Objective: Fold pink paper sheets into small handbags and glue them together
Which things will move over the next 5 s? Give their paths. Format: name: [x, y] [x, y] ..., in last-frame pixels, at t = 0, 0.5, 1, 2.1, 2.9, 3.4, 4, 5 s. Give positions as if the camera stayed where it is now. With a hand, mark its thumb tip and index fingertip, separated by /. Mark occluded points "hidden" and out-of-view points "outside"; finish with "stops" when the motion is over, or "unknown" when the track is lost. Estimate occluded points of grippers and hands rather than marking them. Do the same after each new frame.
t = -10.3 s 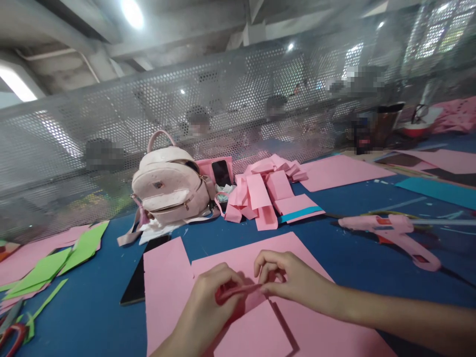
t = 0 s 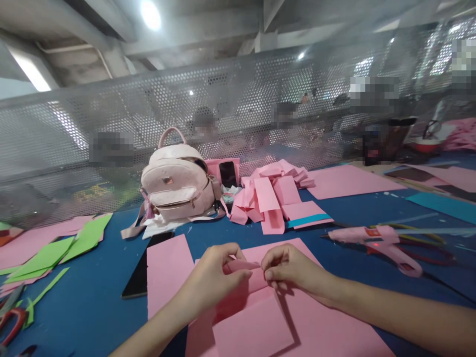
pink paper handbag: [249, 307] [247, 312] [244, 311] [245, 313] [244, 311] [245, 311] [247, 310] [254, 299]
right hand: [260, 275]/[262, 276] [264, 284]/[262, 281] [268, 290]/[263, 281] [270, 291]/[264, 286] [264, 286]/[264, 284] [259, 282]/[265, 287] [260, 286]/[256, 269] [266, 266]/[270, 269]

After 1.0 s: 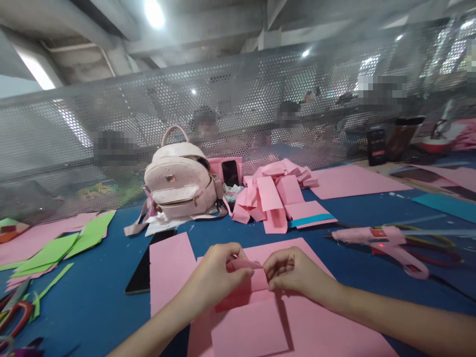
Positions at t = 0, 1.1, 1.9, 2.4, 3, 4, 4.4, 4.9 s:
pink paper handbag: [247, 309] [248, 311] [247, 309] [248, 310] [250, 309] [257, 298] [254, 295] [253, 293]
left hand: [248, 269]/[241, 276] [248, 273]/[240, 278] [250, 268]/[244, 277] [249, 270]/[244, 279] [245, 267]/[246, 276] [245, 270]/[250, 268] [245, 257]/[242, 266] [252, 255]/[246, 264]
right hand: [271, 288]/[266, 280] [273, 290]/[267, 285] [267, 285]/[266, 283] [261, 280]/[267, 285] [262, 285]/[259, 268] [269, 265]/[272, 268] [269, 268]/[274, 272] [270, 270]/[274, 274]

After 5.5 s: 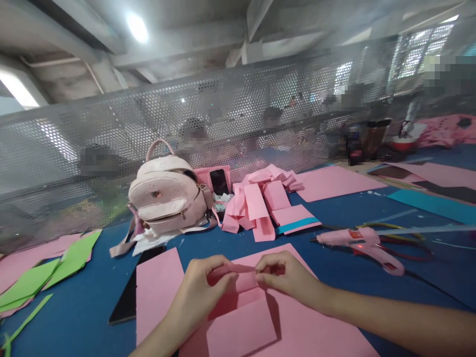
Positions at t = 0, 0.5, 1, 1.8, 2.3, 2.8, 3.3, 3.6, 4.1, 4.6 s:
pink paper handbag: [240, 311] [246, 309] [247, 313] [248, 302] [255, 292] [243, 286] [243, 287] [250, 288] [253, 300] [245, 288]
left hand: [231, 273]/[237, 279] [226, 284]/[247, 281] [225, 285]/[244, 282] [236, 283]/[246, 282] [256, 310]/[263, 283] [231, 299]/[210, 263] [248, 308]/[246, 272] [244, 312]/[244, 273] [246, 263]/[244, 251] [241, 249]/[244, 239]
right hand: [253, 277]/[256, 282] [265, 279]/[258, 284] [266, 280]/[261, 285] [264, 271]/[257, 279] [266, 263]/[252, 261] [262, 295]/[248, 263] [261, 286]/[259, 281] [266, 260]/[270, 265] [253, 257]/[255, 263] [257, 285]/[247, 261]

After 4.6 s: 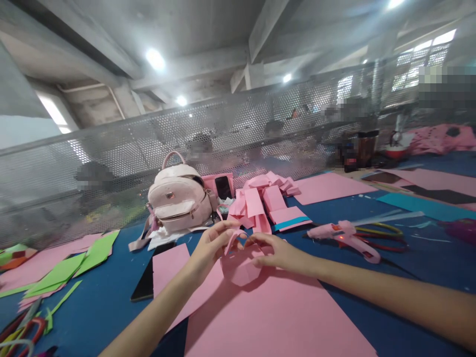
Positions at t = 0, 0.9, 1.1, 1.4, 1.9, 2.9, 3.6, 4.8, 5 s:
pink paper handbag: [242, 262] [241, 260] [242, 260] [242, 260] [240, 261] [236, 246] [217, 239] stops
narrow pink paper sheet: [171, 271] [171, 271] [171, 271] [171, 271] [171, 271] [176, 288] [182, 278] [252, 297] [253, 295]
left hand: [237, 229]/[240, 225] [224, 231]/[227, 226] [232, 257]/[233, 235] [240, 277]/[242, 252] [232, 264]/[233, 254] [174, 245]/[175, 242] [175, 240]/[170, 246] [240, 280]/[251, 277] [240, 284]/[253, 270]
right hand: [252, 263]/[245, 247] [250, 259]/[245, 245] [251, 258]/[246, 244] [252, 257]/[246, 245] [251, 250]/[246, 243] [245, 238]/[246, 236] [240, 247]/[231, 231] [262, 266]/[259, 272] [270, 271]/[254, 274]

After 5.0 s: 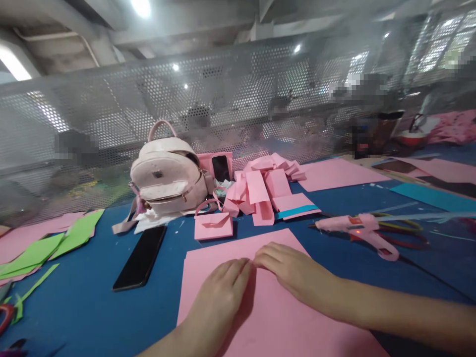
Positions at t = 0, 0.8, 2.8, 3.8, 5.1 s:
narrow pink paper sheet: [259, 302] [255, 278] [257, 282] [255, 290] [250, 290]
left hand: [239, 279]/[254, 264] [239, 274]/[249, 257] [252, 297]/[255, 276] [224, 279]/[223, 289] unknown
right hand: [274, 265]/[255, 267] [265, 259]/[256, 264] [274, 283]/[252, 263] [274, 257]/[272, 268] [270, 302]/[248, 285]

